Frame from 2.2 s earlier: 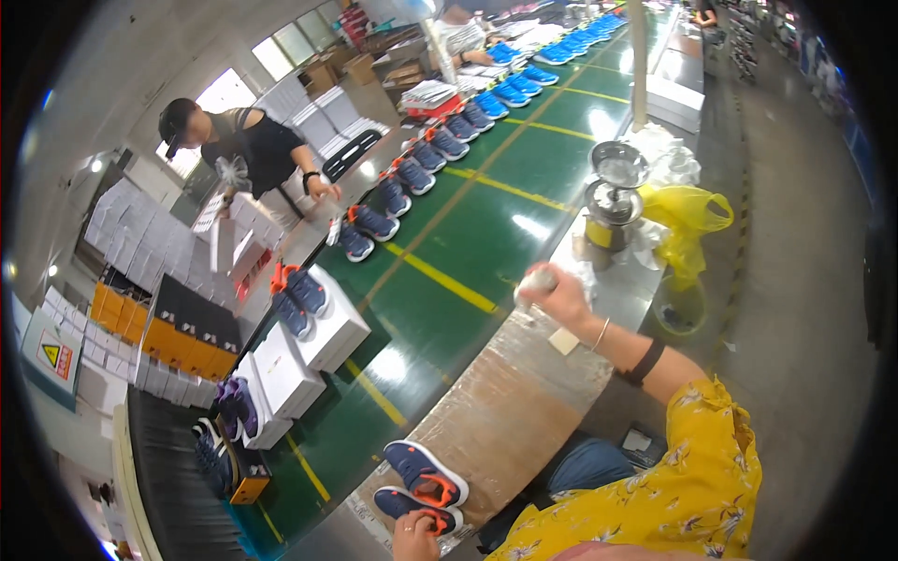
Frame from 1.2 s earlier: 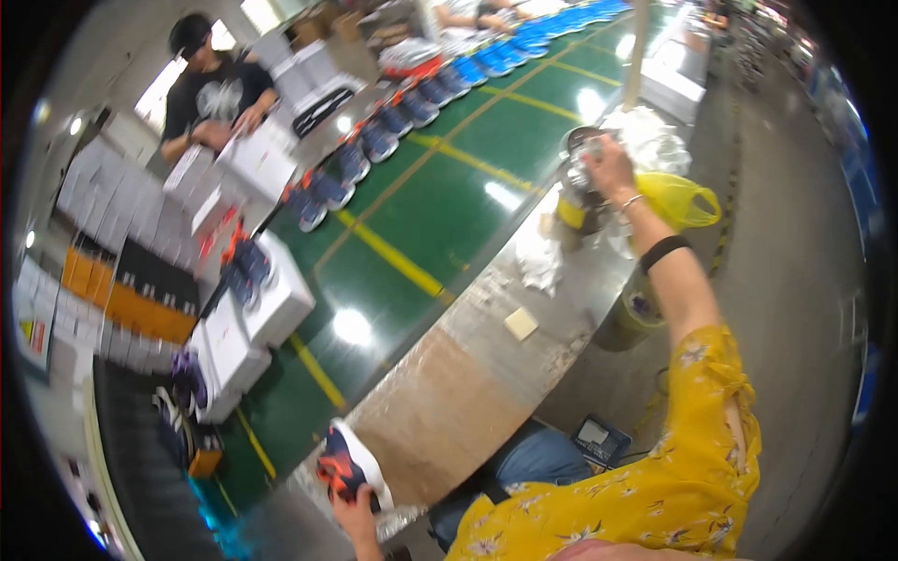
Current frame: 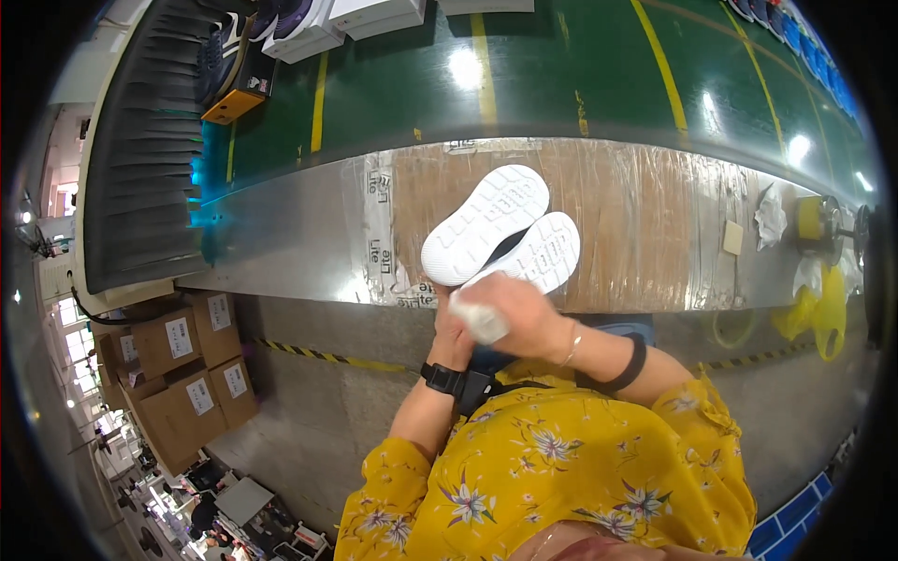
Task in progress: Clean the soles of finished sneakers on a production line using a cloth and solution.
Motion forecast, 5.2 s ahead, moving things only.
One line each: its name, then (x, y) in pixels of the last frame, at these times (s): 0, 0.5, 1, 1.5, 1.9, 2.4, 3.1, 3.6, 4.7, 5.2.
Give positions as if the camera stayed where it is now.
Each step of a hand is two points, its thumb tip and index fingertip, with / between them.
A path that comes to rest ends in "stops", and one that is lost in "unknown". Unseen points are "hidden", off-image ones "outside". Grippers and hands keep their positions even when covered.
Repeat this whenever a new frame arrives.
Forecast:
wadded white cloth: (478, 317) (511, 285) (491, 272) (510, 237) (481, 273) (434, 240) (556, 169) (545, 297) (594, 211) (610, 200)
pair of navy and orange sneakers: (501, 238) (505, 244) (502, 245) (507, 247) (504, 252) (497, 257) (501, 255) (498, 250) (489, 247) (430, 224)
left hand: (426, 276)/(464, 251) (435, 267)/(471, 246) (427, 267)/(472, 245) (438, 263)/(483, 242) (434, 270)/(473, 254) (430, 271)/(464, 254) (437, 264)/(473, 246) (434, 261)/(463, 242) (423, 262)/(454, 241) (455, 277)/(423, 250)
right hand: (471, 321)/(465, 297) (490, 284)/(498, 261) (474, 276)/(472, 248) (487, 243)/(494, 215) (470, 268)/(471, 241) (440, 245)/(430, 218) (536, 173)/(553, 158) (526, 299)/(534, 273) (576, 209)/(591, 201) (614, 188)/(604, 196)

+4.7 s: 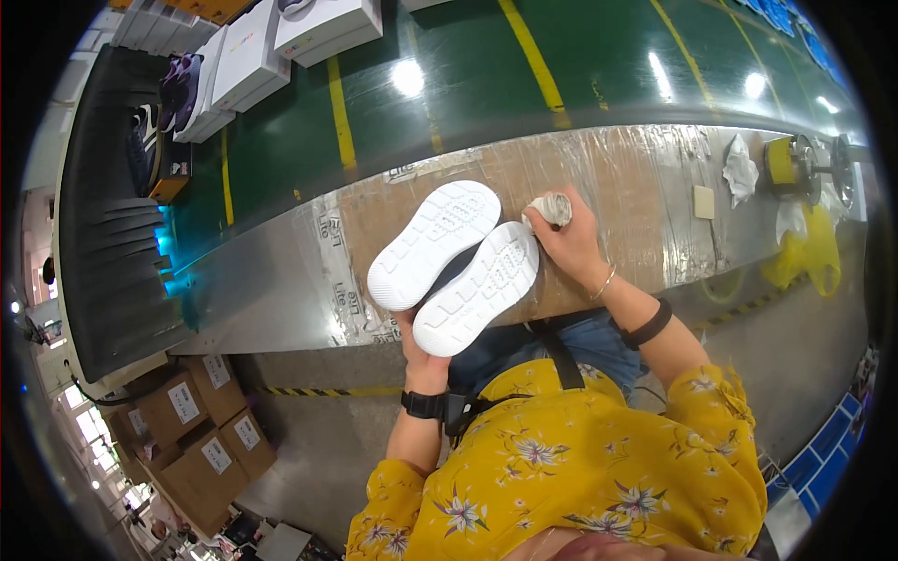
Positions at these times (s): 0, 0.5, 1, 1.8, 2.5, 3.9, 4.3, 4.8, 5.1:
wadded white cloth: (550, 210) (564, 197) (549, 202) (530, 210) (539, 230) (718, 174) (850, 185) (827, 160) (823, 152)
pair of navy and orange sneakers: (455, 266) (384, 262) (407, 261) (268, 140) (191, 91) stops
pair of navy and orange sneakers: (295, 6) (295, 6) (295, 6) (295, 6) outside (457, 224) (444, 226) (460, 210) (462, 213)
left hand: (390, 297)/(417, 269) (420, 311)/(383, 291) (397, 321)/(434, 293) (239, 122)/(236, 106) outside (424, 301)/(431, 275) (454, 289)/(427, 256) (449, 278)/(425, 252) (450, 277)/(421, 246)
right hand: (531, 212)/(546, 201) (566, 183)/(557, 193) (538, 207)/(534, 198) (518, 215)/(525, 198) (538, 227)/(538, 223) (706, 170)/(721, 161) (846, 177)/(856, 182) (826, 164)/(835, 168) (825, 162)/(834, 165)

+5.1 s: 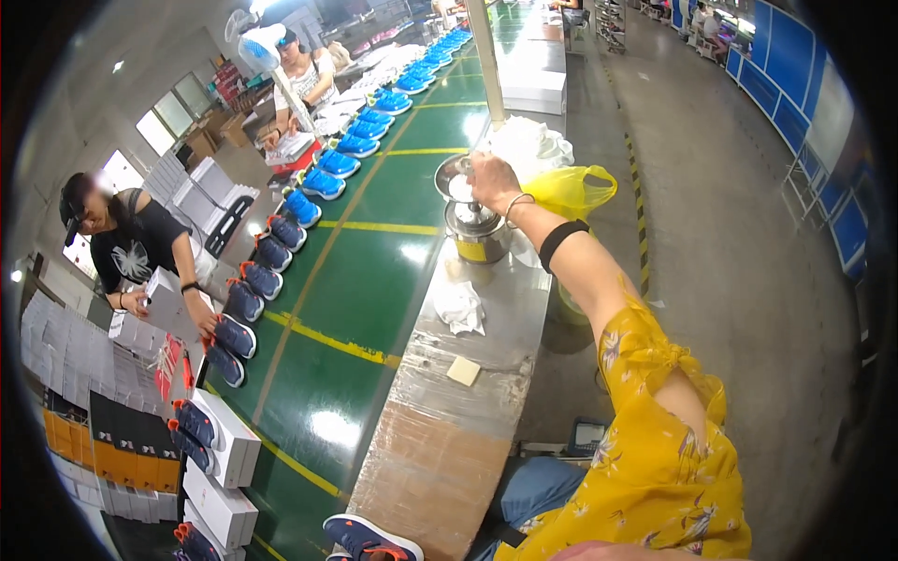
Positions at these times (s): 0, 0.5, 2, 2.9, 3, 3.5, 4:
wadded white cloth: (462, 182) (464, 172) outside outside (345, 521) (393, 511) (436, 544)
pair of navy and orange sneakers: (370, 543) (358, 560) (424, 556) stops
right hand: (471, 182)/(476, 166) (450, 177)/(457, 159) outside outside (350, 532)/(341, 519) (394, 521)/(389, 509) (438, 552)/(419, 546)

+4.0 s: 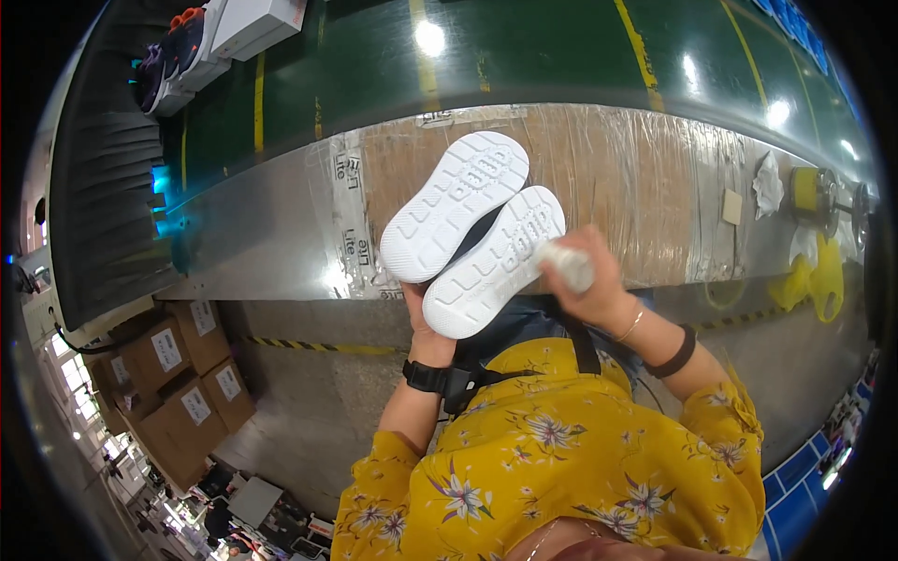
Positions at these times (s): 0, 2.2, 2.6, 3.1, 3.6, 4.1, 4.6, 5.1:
wadded white cloth: (567, 265) (585, 228) (476, 355) (463, 365) (588, 210) (580, 182) (550, 136) (538, 149)
pair of navy and orange sneakers: (473, 234) (465, 235) (466, 233) (470, 234) (456, 229) (389, 210) (392, 204) (220, 57)
left hand: (399, 260)/(432, 233) (393, 260)/(431, 231) (394, 260)/(429, 232) (396, 265)/(431, 237) (371, 267)/(404, 229) (424, 281)/(406, 266) (394, 248)/(409, 239) (196, 40)/(193, 43)
right hand: (544, 270)/(552, 245) (557, 226)/(576, 210) (483, 343)/(465, 320) (470, 348)/(449, 333) (571, 209)/(584, 195) (565, 181)/(577, 169) (535, 137)/(547, 126) (525, 150)/(537, 137)

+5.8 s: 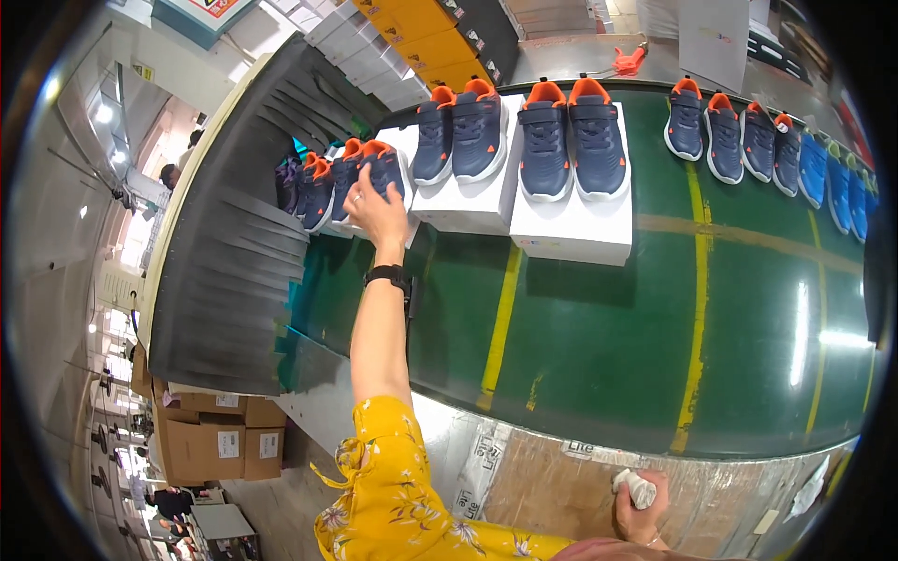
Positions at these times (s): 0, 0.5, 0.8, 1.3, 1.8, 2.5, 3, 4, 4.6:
wadded white cloth: (634, 488) (630, 502) (633, 500) (645, 490) (642, 496) (670, 469) (682, 463) (687, 459) (634, 509)
pair of navy and orange sneakers: (459, 133) (459, 133) (466, 132) (456, 143) (453, 147) (547, 464) (539, 509) (544, 515) (550, 517)
left hand: (401, 185)/(368, 163) (491, 130)/(451, 102) (496, 128)/(464, 98) (490, 143)/(453, 111) (488, 139)/(448, 108) (503, 509)/(531, 520) (517, 558)/(527, 548) (465, 542)/(503, 513) (487, 539)/(525, 516)
right hand: (624, 488)/(640, 476) (627, 492)/(635, 480) (632, 492)/(640, 482) (646, 488)/(654, 477) (629, 497)/(647, 491) (658, 467)/(675, 458) (672, 459)/(688, 451) (675, 455)/(693, 447) (615, 511)/(633, 498)

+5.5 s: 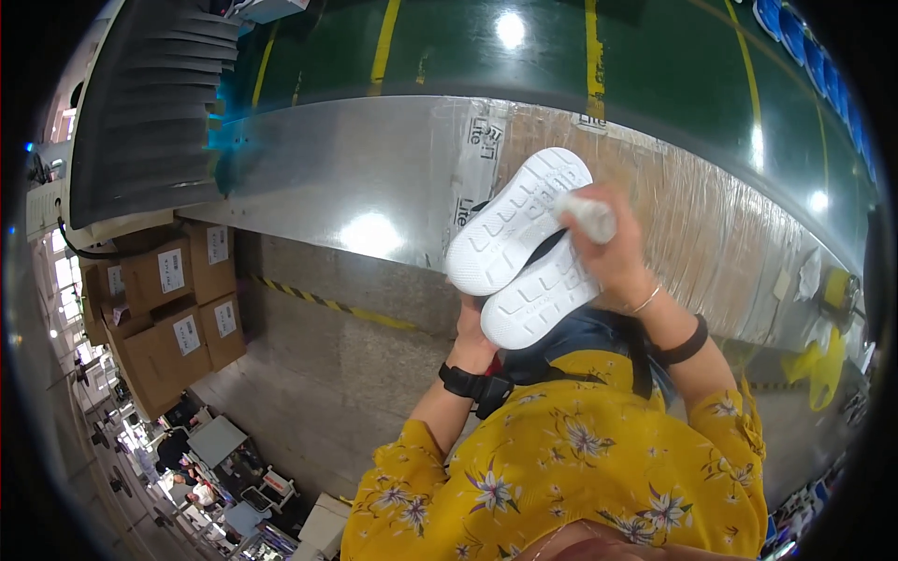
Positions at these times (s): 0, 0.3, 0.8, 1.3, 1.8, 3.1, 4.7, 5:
wadded white cloth: (588, 216) (447, 325) (557, 140) (612, 147) (549, 326) (547, 295) (655, 198) (664, 211)
pair of navy and orange sneakers: (528, 247) (538, 238) (542, 255) (544, 255) (542, 246) (510, 230) (395, 77) outside
left hand: (459, 274)/(498, 247) (501, 292)/(504, 256) (471, 269)/(512, 247) (466, 274)/(503, 253) (461, 265)/(501, 244) (441, 259)/(472, 239) (359, 73)/(382, 61) outside
right hand: (566, 223)/(577, 195) (471, 318)/(436, 296) (550, 153)/(557, 126) (595, 149)/(609, 136) (537, 337)/(535, 293) (546, 291)/(552, 262) (647, 192)/(656, 183) (655, 205)/(664, 199)

